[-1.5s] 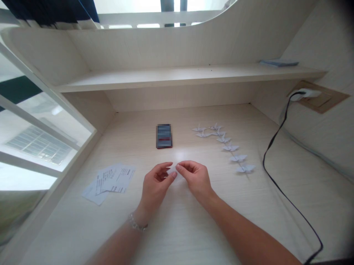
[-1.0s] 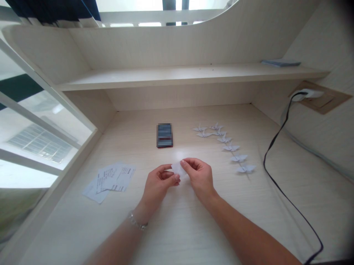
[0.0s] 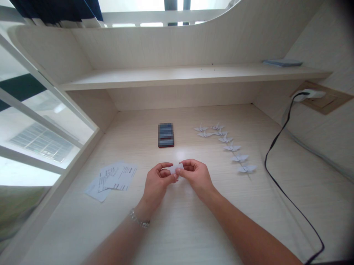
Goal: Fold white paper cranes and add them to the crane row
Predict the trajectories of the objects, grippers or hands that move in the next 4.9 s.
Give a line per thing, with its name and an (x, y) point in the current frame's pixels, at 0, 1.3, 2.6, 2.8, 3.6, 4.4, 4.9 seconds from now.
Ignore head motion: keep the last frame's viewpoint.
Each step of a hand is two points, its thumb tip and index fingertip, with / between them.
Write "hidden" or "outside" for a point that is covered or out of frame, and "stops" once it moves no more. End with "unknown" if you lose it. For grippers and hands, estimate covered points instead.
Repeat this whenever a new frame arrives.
left hand: (178, 175)/(173, 165) (176, 169)/(174, 175) (179, 173)/(176, 180) (180, 174)/(177, 181) (175, 170)/(176, 172) (173, 167)/(174, 170) (172, 166)/(174, 168)
right hand: (177, 170)/(179, 165) (180, 167)/(182, 165) (178, 172)/(180, 162) (182, 165)/(184, 160) (175, 175)/(178, 165) (174, 170)/(177, 174) (173, 173)/(176, 177)

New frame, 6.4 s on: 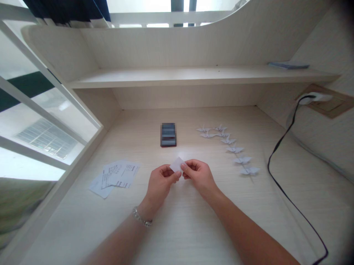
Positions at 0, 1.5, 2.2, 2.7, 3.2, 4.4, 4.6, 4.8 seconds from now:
left hand: (182, 173)/(180, 174) (175, 167)/(173, 167) (173, 166)/(172, 166) (172, 166)/(174, 164) (173, 167)/(171, 162) (174, 169)/(172, 164) (175, 168)/(174, 170) (176, 168)/(175, 170)

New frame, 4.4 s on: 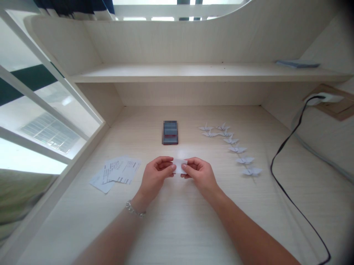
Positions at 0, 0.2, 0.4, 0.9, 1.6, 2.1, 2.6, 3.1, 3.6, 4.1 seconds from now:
left hand: (176, 167)/(173, 162) (177, 166)/(175, 168) (178, 166)/(176, 168) (180, 169)/(178, 166) (180, 168)/(177, 169) (177, 167)/(178, 167) (177, 167)/(178, 169) stops
right hand: (183, 166)/(182, 164) (182, 167)/(181, 165) (182, 166)/(182, 166) (181, 169)/(181, 168) (177, 171)/(178, 170) (180, 169)/(180, 167) (185, 163)/(182, 168) stops

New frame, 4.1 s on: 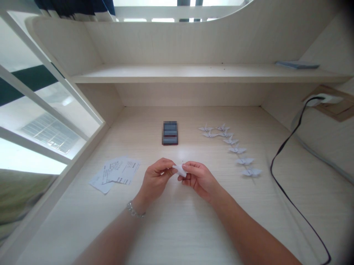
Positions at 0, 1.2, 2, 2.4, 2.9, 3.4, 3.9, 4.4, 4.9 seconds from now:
left hand: (176, 171)/(178, 171) (177, 167)/(178, 168) (175, 166)/(175, 165) (176, 167)/(176, 164) (177, 168)/(176, 165) (175, 167)/(175, 162) (174, 168)/(174, 164) (174, 169)/(175, 167) (175, 169)/(176, 164)
right hand: (184, 166)/(182, 169) (181, 167)/(182, 166) (184, 163)/(183, 169) (182, 166)/(181, 167) (182, 166)/(181, 167) (181, 167)/(181, 166) (180, 170)/(179, 167) (183, 172)/(180, 171) (183, 166)/(182, 161)

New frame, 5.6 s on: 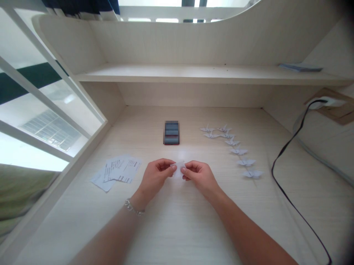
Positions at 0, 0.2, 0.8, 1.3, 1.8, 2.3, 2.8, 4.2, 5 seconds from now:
small folded white paper: (179, 171) (179, 173) (179, 178) (177, 179) (180, 181) (181, 182) (181, 179) (179, 177) (177, 177)
left hand: (177, 168)/(177, 165) (178, 169)/(178, 166) (178, 173)/(180, 171) (176, 174)/(179, 171) (178, 174)/(181, 174) (181, 177)/(182, 175) (179, 172)/(182, 168) (178, 167)/(177, 163) (178, 170)/(176, 163)
right hand: (181, 169)/(180, 169) (182, 170)/(182, 171) (181, 174)/(180, 171) (181, 174)/(180, 171) (184, 178)/(183, 175) (183, 176)/(181, 176) (184, 175)/(182, 174) (181, 174)/(181, 171) (179, 176)/(179, 174)

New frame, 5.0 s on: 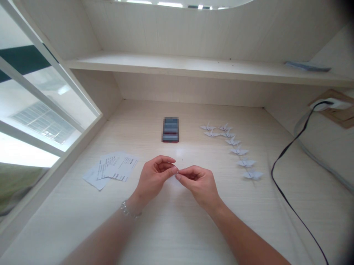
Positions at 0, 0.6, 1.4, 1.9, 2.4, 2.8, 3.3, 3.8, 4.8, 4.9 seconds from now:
left hand: (177, 170)/(175, 163) (177, 169)/(174, 161) (177, 168)/(174, 161) (177, 169)/(173, 162) (177, 170)/(175, 163) (177, 172)/(174, 164) (177, 170)/(171, 162) (178, 170)/(173, 162) (176, 167)/(167, 159) (176, 167)/(167, 160)
right hand: (178, 176)/(178, 174) (178, 176)/(178, 174) (178, 176)/(177, 173) (177, 174)/(177, 172) (177, 175)/(176, 177) (176, 177)/(175, 180) (177, 178)/(177, 182) (178, 174)/(177, 178) stops

